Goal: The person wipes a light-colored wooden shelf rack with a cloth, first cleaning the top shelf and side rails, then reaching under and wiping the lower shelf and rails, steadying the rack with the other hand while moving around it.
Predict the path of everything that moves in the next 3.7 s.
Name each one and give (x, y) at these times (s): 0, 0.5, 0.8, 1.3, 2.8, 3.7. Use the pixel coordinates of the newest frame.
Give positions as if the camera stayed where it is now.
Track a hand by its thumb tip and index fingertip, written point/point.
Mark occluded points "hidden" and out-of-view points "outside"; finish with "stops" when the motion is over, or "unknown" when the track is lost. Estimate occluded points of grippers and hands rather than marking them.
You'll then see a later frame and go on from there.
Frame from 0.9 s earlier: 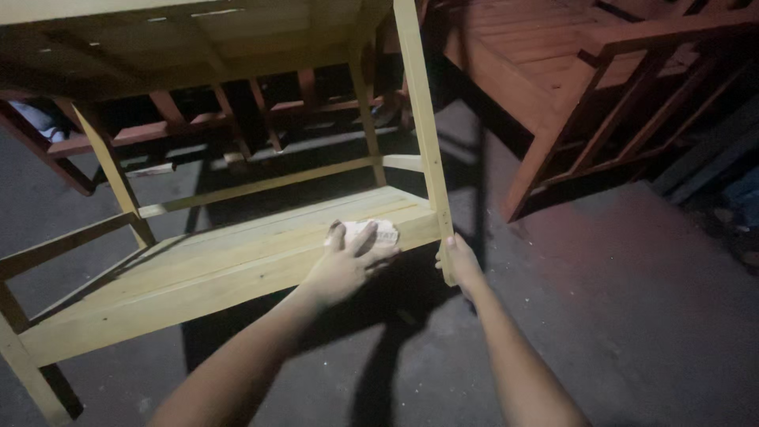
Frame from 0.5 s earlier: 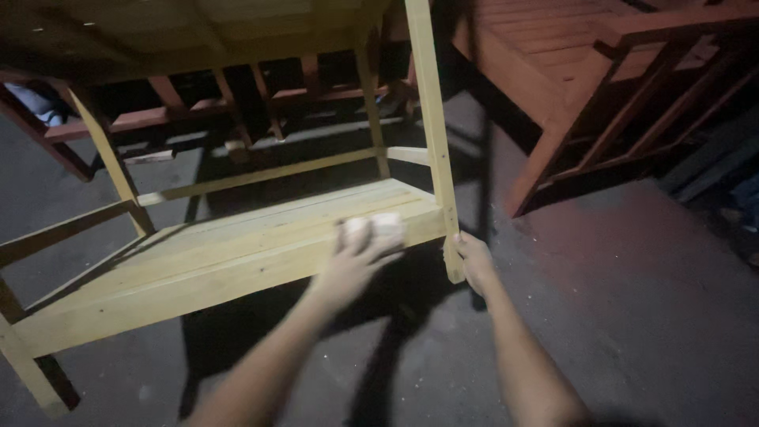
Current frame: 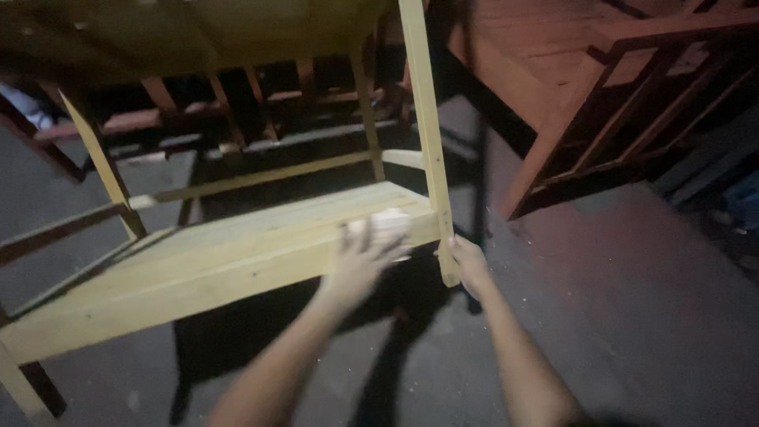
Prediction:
white folded cloth: (378, 229) (329, 242) (406, 215) (405, 213) (311, 245) (399, 221)
left hand: (390, 262)/(421, 235) (343, 275)/(378, 246) (422, 249)/(446, 219) (417, 249)/(440, 219) (311, 276)/(358, 250) (396, 254)/(411, 236)
right hand: (444, 227)/(429, 237) (442, 228)/(428, 237) (443, 227)/(430, 226) (444, 225)/(430, 225) (447, 228)/(448, 209) (446, 219)/(448, 197)

